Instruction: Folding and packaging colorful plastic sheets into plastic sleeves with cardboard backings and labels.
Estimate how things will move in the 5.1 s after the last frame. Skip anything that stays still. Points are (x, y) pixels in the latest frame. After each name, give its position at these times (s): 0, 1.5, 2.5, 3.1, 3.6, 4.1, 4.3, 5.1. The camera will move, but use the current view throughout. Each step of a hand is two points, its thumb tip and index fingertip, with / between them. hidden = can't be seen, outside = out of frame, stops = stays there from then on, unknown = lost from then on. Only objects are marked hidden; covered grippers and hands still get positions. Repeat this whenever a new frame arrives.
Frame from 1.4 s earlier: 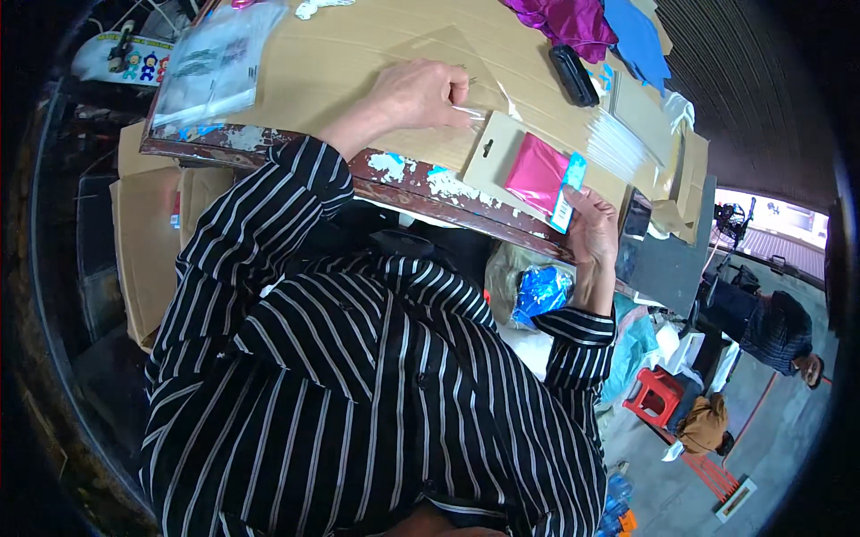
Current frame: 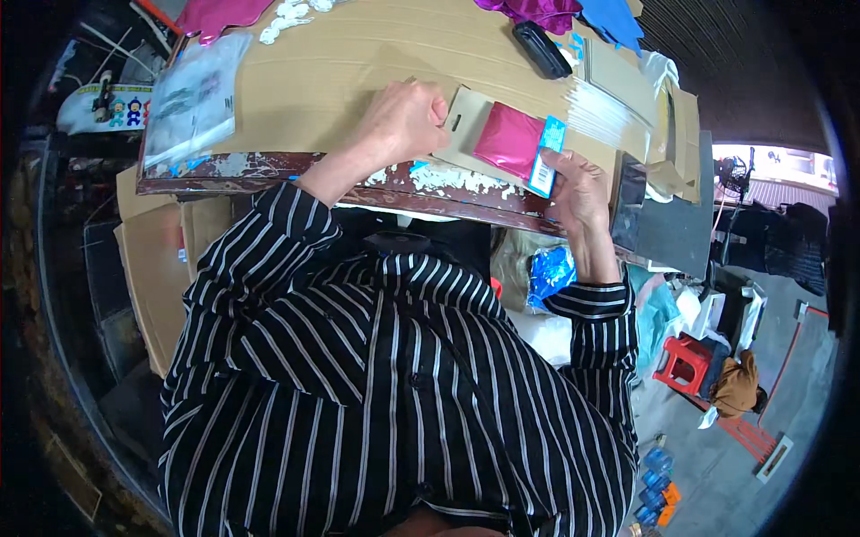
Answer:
cardboard backing with folded pink sheet and blue label: (500, 138) (468, 131) (441, 63) (436, 36) (426, 36) (445, 43) (451, 39) (454, 30)
clear plastic sleeve: (399, 83) (386, 93) (372, 19) (414, 13) (421, 14) (443, 24) (449, 25) (453, 18)
left hand: (436, 131)/(434, 121) (445, 115)/(438, 111) (377, 51)/(410, 41) (462, 105)/(461, 73) (424, 105)/(430, 67) (438, 104)/(441, 80) (437, 101)/(436, 81) (425, 86)/(430, 90)
right hand: (546, 153)/(546, 156) (504, 140)/(513, 147) (494, 93)/(494, 92) (483, 87)/(484, 85) (526, 91)/(514, 73) (525, 95)/(517, 89) (523, 94)/(515, 91) (511, 97)/(503, 101)

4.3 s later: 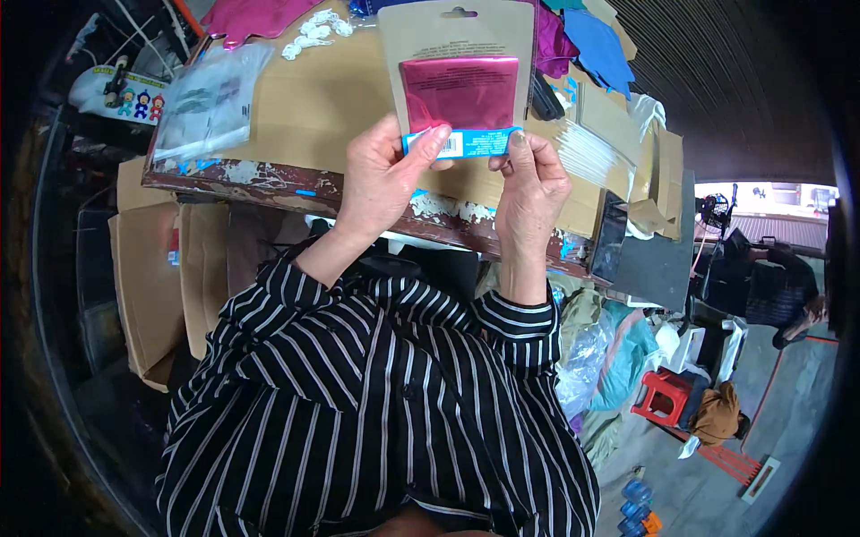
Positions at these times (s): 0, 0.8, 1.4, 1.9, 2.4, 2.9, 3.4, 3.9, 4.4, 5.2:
cardboard backing with folded pink sheet and blue label: (458, 82) (462, 74) (478, 78) (490, 172) (468, 82) (475, 111) (483, 127) (490, 142) (494, 142) (482, 140)
clear plastic sleeve: (458, 68) (462, 63) (478, 67) (493, 171) (467, 75) (472, 104) (484, 125) (490, 140) (493, 142) (486, 142)
left hand: (441, 137)/(441, 119) (432, 123)/(435, 126) (426, 124)/(446, 137) (432, 176)/(449, 163) (441, 160)/(452, 149) (421, 39)/(422, 40) (437, 71)/(433, 67) (447, 71)/(452, 75) (434, 75)/(445, 91) (415, 54)/(447, 116)
right hand: (516, 136)/(509, 133) (506, 138)/(498, 141) (512, 146)/(505, 144) (495, 168)/(495, 153) (477, 158)/(473, 146) (516, 168)/(506, 160) (524, 188)/(519, 178) (536, 196)/(531, 185) (539, 197)/(536, 188) (537, 186)/(534, 184)

